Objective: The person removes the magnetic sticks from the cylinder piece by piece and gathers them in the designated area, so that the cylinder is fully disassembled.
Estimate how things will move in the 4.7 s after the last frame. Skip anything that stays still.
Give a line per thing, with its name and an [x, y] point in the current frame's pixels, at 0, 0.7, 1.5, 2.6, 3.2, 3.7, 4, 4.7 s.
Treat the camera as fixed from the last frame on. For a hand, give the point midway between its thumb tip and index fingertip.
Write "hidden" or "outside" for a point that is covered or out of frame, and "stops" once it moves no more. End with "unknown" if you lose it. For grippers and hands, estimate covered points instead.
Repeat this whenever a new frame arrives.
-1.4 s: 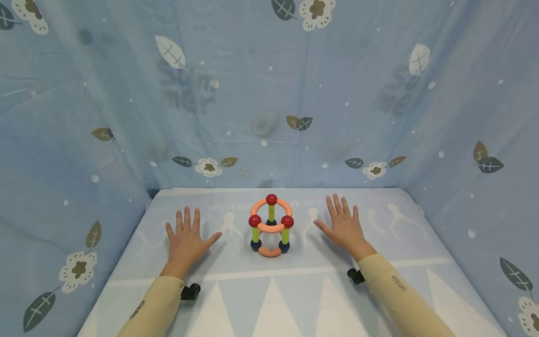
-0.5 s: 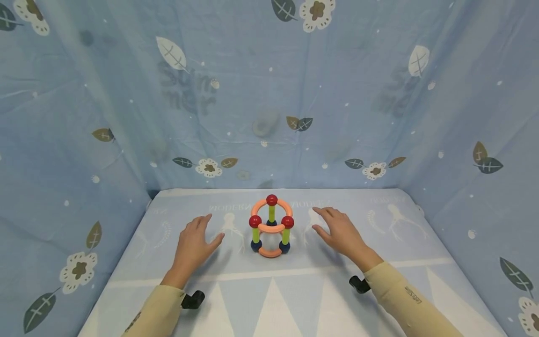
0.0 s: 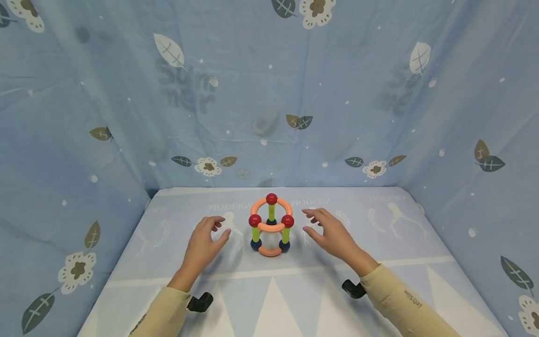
left hand: [224, 226] [245, 222] [270, 225] [273, 231] stops
right hand: [300, 221] [287, 219] [281, 223] stops

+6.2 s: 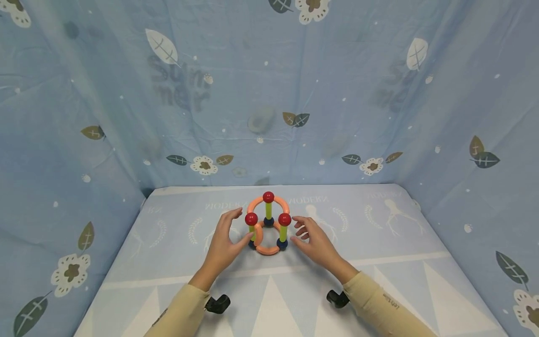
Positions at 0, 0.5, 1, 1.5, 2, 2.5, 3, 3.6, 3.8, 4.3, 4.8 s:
curved orange magnetic stick: [259, 233] [259, 233] [259, 233] [259, 234] [263, 234] [268, 233] [271, 234] [276, 233] stops
curved orange magnetic stick: [253, 203] [253, 203] [253, 203] [253, 203] [250, 206] [248, 209] [248, 212] [249, 218] stops
left hand: [245, 221] [244, 232] [247, 242] [249, 242] [252, 245] [254, 247] stops
right hand: [289, 229] [286, 240] [282, 244] [281, 244] [282, 238] [283, 234] [282, 232] stops

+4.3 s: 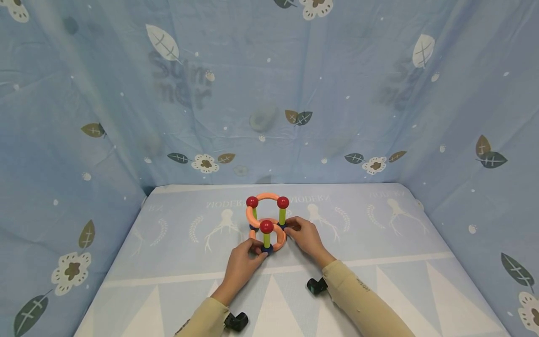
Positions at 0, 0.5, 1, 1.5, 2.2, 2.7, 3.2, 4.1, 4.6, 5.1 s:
curved orange magnetic stick: [279, 232] [279, 232] [279, 232] [279, 232] [278, 231] [279, 232] [280, 232] [291, 232] [307, 231] [321, 226]
left hand: [263, 251] [259, 249] [245, 236] [239, 224] [266, 227] stops
right hand: [283, 226] [284, 228] [284, 228] [280, 226] [271, 229] [270, 230] [271, 230] [285, 231] [302, 231] [315, 227]

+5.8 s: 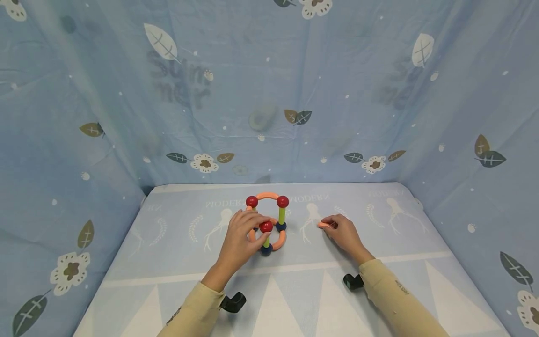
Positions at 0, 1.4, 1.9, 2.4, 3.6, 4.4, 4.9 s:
left hand: [269, 227] [268, 227] [262, 223] [248, 219] [247, 237] [252, 235] [253, 236]
right hand: [319, 226] [320, 223] [317, 222] [311, 225] [287, 237] [279, 235] [279, 234]

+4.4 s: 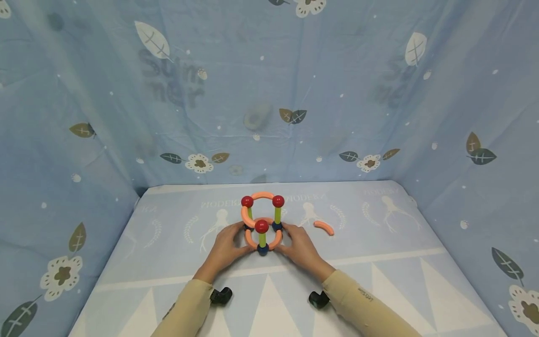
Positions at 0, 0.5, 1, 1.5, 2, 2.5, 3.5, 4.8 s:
curved orange magnetic stick: [246, 218] [247, 220] [250, 221] [250, 221] [250, 222] [255, 223] [260, 222] [262, 221]
left hand: [248, 235] [249, 236] [250, 237] [245, 230] [245, 228] [244, 231] [244, 237] [239, 228]
right hand: [275, 235] [275, 233] [276, 232] [273, 245] [269, 250] [272, 245] [276, 235] [282, 224]

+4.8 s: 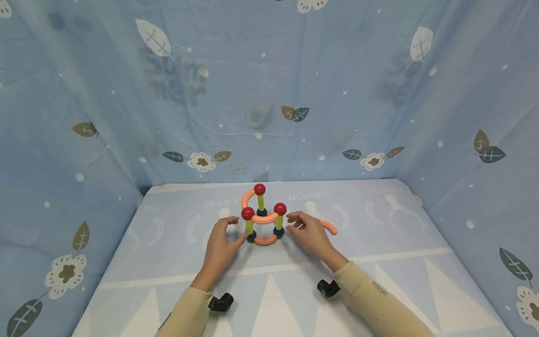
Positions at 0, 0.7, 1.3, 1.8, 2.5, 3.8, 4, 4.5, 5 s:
left hand: [241, 227] [253, 218] [260, 224] [259, 222] [260, 223] [258, 221] [253, 219] [243, 215] [244, 215]
right hand: [284, 223] [279, 210] [277, 209] [276, 209] [276, 209] [278, 211] [280, 213] [275, 226] [260, 228]

